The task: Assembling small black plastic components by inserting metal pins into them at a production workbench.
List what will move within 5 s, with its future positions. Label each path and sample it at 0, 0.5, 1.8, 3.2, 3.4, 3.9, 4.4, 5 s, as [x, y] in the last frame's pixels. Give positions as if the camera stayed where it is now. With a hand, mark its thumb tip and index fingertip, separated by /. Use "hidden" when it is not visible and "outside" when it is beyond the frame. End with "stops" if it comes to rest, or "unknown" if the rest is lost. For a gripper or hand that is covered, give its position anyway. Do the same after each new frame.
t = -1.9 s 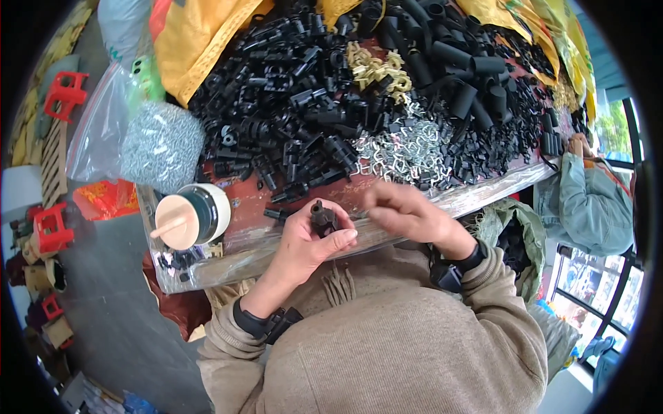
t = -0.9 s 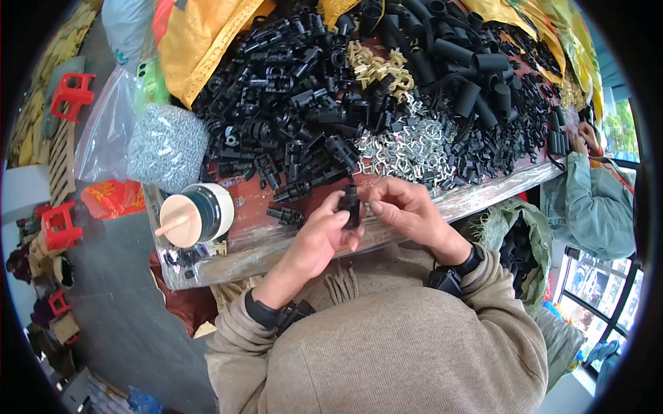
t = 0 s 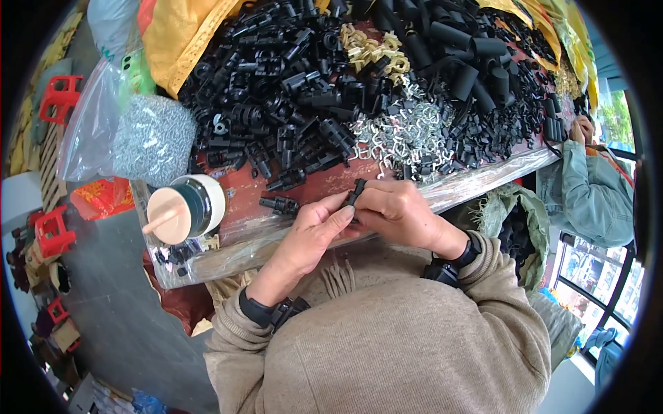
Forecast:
black plastic core piece: [354, 196] [359, 192] [346, 184] [359, 184] stops
left hand: [352, 207]/[363, 195] [348, 200]/[358, 186] [333, 198]/[345, 179] [344, 193]/[359, 181] [345, 195]/[361, 182] [350, 193]/[365, 184] [354, 198]/[367, 190] [348, 196]/[361, 185]
right hand: [363, 214]/[365, 208] [425, 134]/[429, 130] [367, 187]/[372, 186] [375, 192]/[380, 185] [373, 194]/[377, 190] [380, 203]/[376, 194] [377, 197]/[383, 185] [405, 90]/[405, 79]

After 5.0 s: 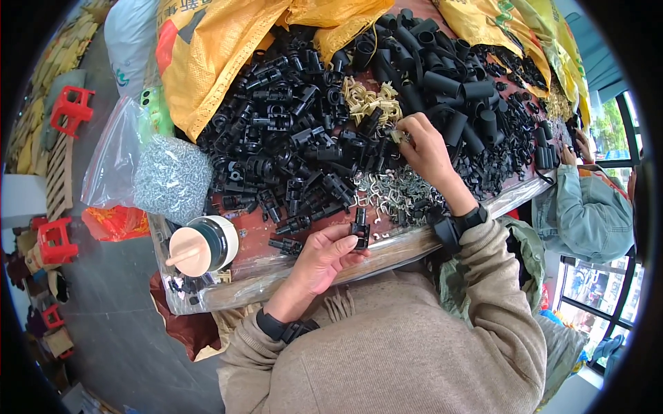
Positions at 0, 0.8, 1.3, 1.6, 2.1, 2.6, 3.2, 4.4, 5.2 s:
black tubular housing with strap: hidden hidden hidden hidden hidden hidden [458, 134] [458, 126] [525, 164]
beige plastic clip: [397, 135] [377, 234] [367, 232] [363, 227] stops
small black plastic button: hidden hidden hidden hidden hidden [402, 180] [376, 224] hidden hidden
right hand: [402, 139]/[403, 128] [378, 238]/[372, 224] [373, 227]/[374, 226] [367, 226]/[370, 224] [396, 163]/[398, 153] [407, 179]/[405, 171] [386, 223]/[378, 214] [452, 138]/[466, 120] [539, 157]/[523, 137]

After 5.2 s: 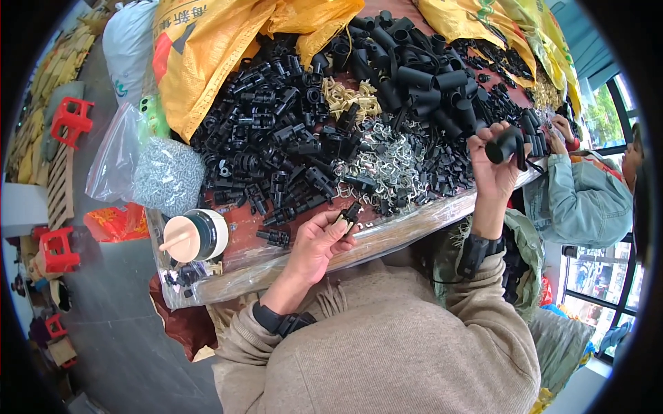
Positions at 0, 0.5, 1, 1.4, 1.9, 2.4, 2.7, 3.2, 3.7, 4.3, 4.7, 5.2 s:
black plastic core piece: [349, 217] [357, 226] [354, 237] [351, 237] hidden hidden hidden hidden hidden hidden hidden hidden
black plastic core piece: [273, 238] [273, 238] [273, 238] [273, 238] [273, 238] [273, 238] [273, 238] hidden hidden [293, 233] [304, 242] [316, 245]
black tubular housing with strap: [503, 146] [381, 223] [368, 237] [365, 235] [373, 233] [374, 233] [387, 237] hidden hidden hidden hidden hidden
left hand: [339, 222]/[347, 217] [347, 224]/[352, 212] [359, 236]/[360, 230] [358, 238]/[359, 229] [365, 247]/[358, 212] [364, 245]/[353, 209] [362, 245]/[355, 213] [293, 244]/[288, 221] [287, 245]/[281, 231] [289, 249]/[286, 241] [292, 250]/[294, 224] [324, 260]/[325, 236]
right hand: [517, 138]/[500, 121] [379, 244]/[371, 206] [373, 252]/[360, 217] [365, 257]/[352, 212] [384, 267]/[343, 228] [388, 242]/[353, 219] [398, 238]/[376, 223] [477, 229]/[483, 217] [375, 204]/[379, 203] [373, 200]/[375, 196] [375, 205]/[375, 200] [370, 202]/[369, 196]

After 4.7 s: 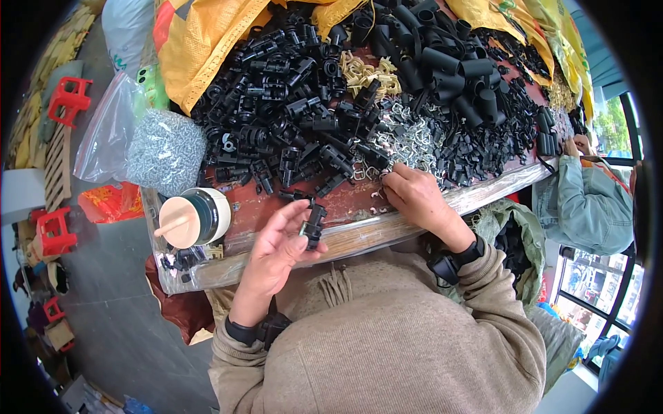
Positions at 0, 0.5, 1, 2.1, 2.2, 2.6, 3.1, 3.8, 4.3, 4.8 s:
black plastic core piece: [314, 226] [327, 230] [353, 203] [371, 210] [367, 211] [361, 204] [360, 203] [360, 202] [365, 197] [364, 197]
bent metal pin: hidden hidden hidden hidden hidden hidden hidden [420, 165] [381, 196] [378, 197]
left hand: [301, 234]/[303, 204] [336, 246]/[337, 219] [354, 216]/[357, 197] [363, 224]/[370, 212] [358, 221]/[366, 210] [350, 213]/[360, 205] unknown
right hand: [389, 187]/[389, 183] [383, 184]/[383, 178] [379, 207]/[384, 206] [379, 221]/[382, 218] [393, 202]/[395, 200] [418, 164]/[421, 162] [419, 168]/[422, 164] [424, 163]/[421, 167] [389, 193]/[386, 198] [385, 198]/[384, 201]

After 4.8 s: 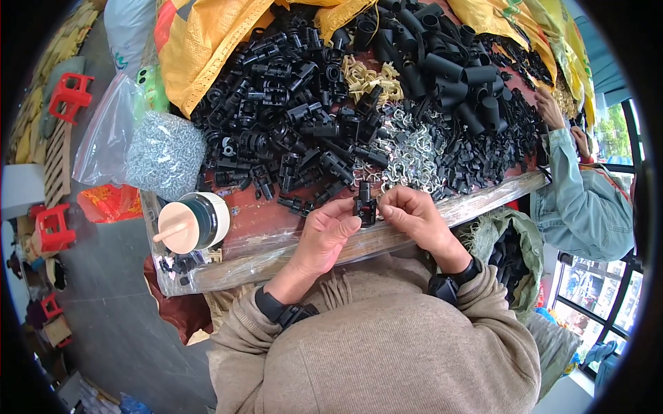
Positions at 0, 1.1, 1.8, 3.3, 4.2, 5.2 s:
beige plastic clip: hidden hidden hidden [378, 203] [368, 195] [363, 213]
right hand: [386, 206]/[384, 209] [384, 223]/[383, 216] [389, 211]/[396, 204] [384, 198]/[379, 196] [367, 202]/[365, 199] [366, 212]/[374, 209]

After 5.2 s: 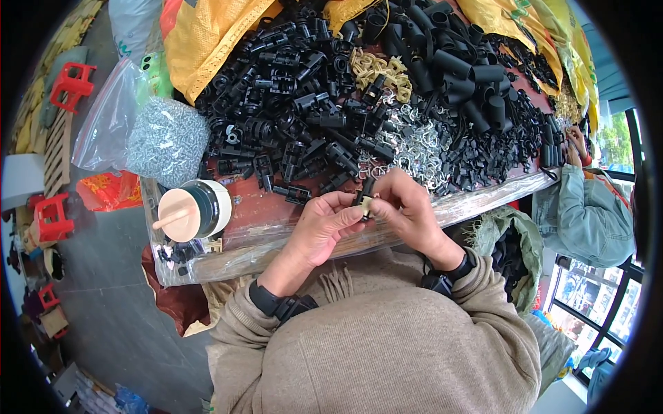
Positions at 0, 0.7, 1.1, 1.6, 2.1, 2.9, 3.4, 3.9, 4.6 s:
black plastic core piece: [365, 197] [360, 198] [360, 195] [365, 186] [364, 185] [371, 191] [374, 191] [366, 197] [378, 203]
beige plastic clip: [367, 206] [360, 207] [359, 203] [367, 195] [370, 192] [372, 200] [370, 196] [370, 199] [370, 204]
small black plastic button: hidden [415, 182] [418, 176] [390, 206] [388, 204] [385, 201] [381, 197] [372, 197] hidden
left hand: [357, 209]/[361, 200] [354, 208]/[362, 199] [352, 204]/[361, 195] [365, 202]/[365, 183] [369, 202]/[361, 175] [372, 208]/[370, 185] [370, 206]/[373, 190] [361, 202]/[370, 194] [372, 210]/[378, 206]
right hand: [369, 205]/[378, 202] [423, 187]/[426, 184] [419, 184]/[427, 186] [391, 215]/[398, 219] [372, 221]/[379, 223] [390, 202]/[388, 198] [380, 204]/[383, 186] [376, 207]/[374, 189] [483, 128]/[490, 122]

